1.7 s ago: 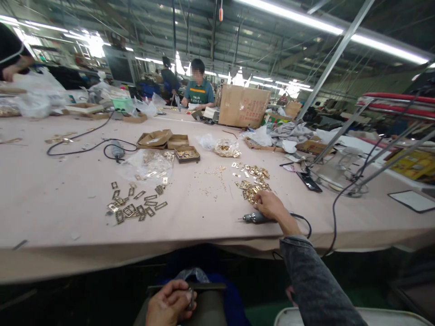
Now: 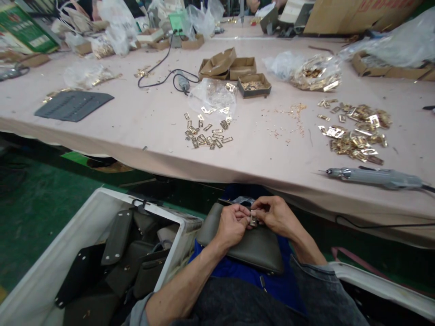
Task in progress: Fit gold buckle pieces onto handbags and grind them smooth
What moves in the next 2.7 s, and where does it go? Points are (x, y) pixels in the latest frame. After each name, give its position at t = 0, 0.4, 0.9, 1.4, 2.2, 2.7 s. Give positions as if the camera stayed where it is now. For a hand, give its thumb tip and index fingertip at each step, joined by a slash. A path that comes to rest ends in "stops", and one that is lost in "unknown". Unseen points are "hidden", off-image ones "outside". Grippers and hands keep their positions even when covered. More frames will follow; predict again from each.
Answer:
right hand: (253, 213)/(252, 214) (251, 213)/(252, 213) (253, 212)/(250, 214) (251, 218)/(252, 219) (249, 226)/(255, 220) (248, 228)/(253, 226)

